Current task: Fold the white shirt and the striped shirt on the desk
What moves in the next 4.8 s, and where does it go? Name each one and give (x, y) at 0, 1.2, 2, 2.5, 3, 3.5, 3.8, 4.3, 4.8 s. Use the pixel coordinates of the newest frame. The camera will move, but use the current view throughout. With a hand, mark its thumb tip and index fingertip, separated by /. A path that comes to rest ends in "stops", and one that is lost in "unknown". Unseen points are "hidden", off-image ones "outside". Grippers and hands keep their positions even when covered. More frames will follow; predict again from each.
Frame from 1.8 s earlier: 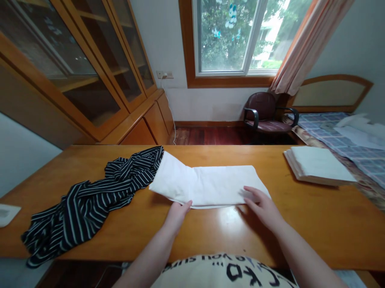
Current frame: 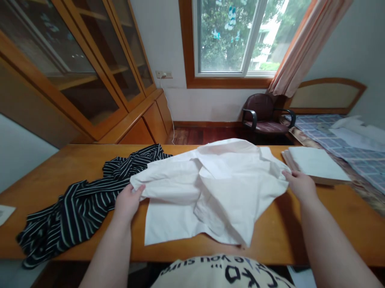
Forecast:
white shirt: (211, 188) (211, 199) (155, 189) (122, 183) (118, 184) stops
white shirt: (316, 163) (316, 163) (316, 163) (317, 162) (320, 156) (261, 175) (221, 187) (207, 182) (220, 201)
left hand: (143, 184)/(140, 183) (142, 196)/(140, 188) unknown

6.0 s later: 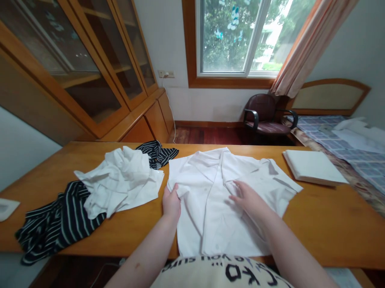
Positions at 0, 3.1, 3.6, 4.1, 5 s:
white shirt: (226, 200) (78, 185) (74, 192) stops
white shirt: (314, 166) (314, 166) (315, 165) (310, 164) (213, 196)
left hand: (176, 184)/(174, 179) (103, 184)/(102, 179) (142, 180)/(135, 172) (184, 193)/(189, 193) (190, 200)/(196, 195)
right hand: (233, 194)/(234, 182) (247, 200)/(245, 201) (288, 174)/(299, 169) (340, 169)/(335, 170) (234, 189)/(229, 187)

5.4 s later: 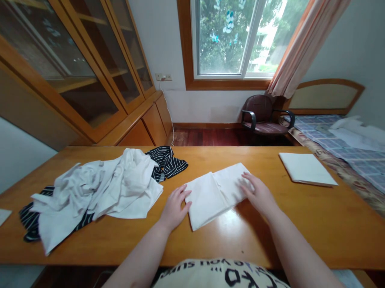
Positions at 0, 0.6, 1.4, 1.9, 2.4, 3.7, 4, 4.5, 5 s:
white shirt: (217, 194) (210, 189) (225, 202) (229, 199) (240, 198) (220, 201) (222, 202) (213, 213) (107, 152)
right hand: (242, 186)/(242, 176) (230, 206)/(223, 194) (252, 185)/(252, 178) (233, 199)/(230, 205) (280, 169)/(276, 164) (292, 187)/(293, 186) (334, 191)/(341, 186) (223, 211)/(217, 201) (236, 196)/(233, 198)

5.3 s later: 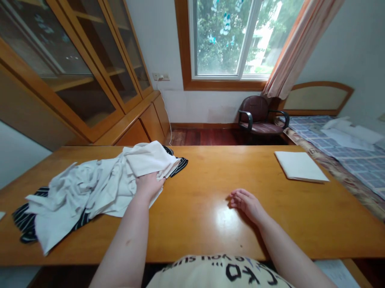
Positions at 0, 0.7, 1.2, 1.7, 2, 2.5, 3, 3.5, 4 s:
white shirt: (300, 166) (287, 167) (231, 183) (227, 181) (214, 180) (221, 180) (218, 181) (230, 188) (238, 195)
left hand: (164, 179)/(160, 173) (145, 184)/(148, 180) (226, 220)/(225, 193) (227, 217)/(221, 189) (209, 188)/(206, 179) (201, 186)/(190, 171) (179, 175)/(182, 174) (205, 190)/(204, 179) (189, 177)/(189, 174)
right hand: (237, 193)/(234, 195) (267, 175)/(282, 174) (232, 196)/(233, 189) (236, 197)/(228, 187) (223, 208)/(222, 187) (231, 204)/(230, 191) (244, 207)/(243, 207) (237, 212)/(232, 199) (262, 172)/(261, 180)

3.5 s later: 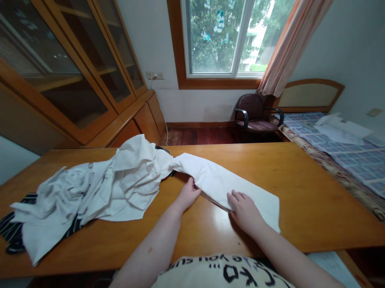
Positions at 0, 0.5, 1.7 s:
white shirt: (226, 186) (234, 193) (236, 197)
left hand: (202, 189)/(200, 178) (186, 177)/(185, 173) (173, 176)/(170, 170)
right hand: (235, 210)/(229, 196) (257, 169)/(257, 177) unknown

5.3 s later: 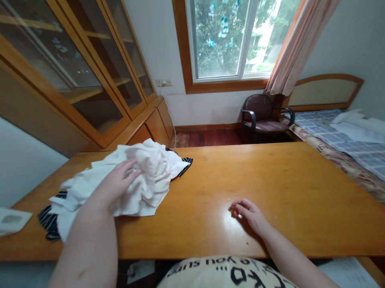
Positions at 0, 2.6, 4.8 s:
white shirt: (132, 178) (164, 166) (164, 166)
left hand: (141, 168)/(138, 160) (190, 211)/(187, 198) unknown
right hand: (236, 205)/(234, 207) (309, 257)/(315, 251) (294, 254)/(301, 265)

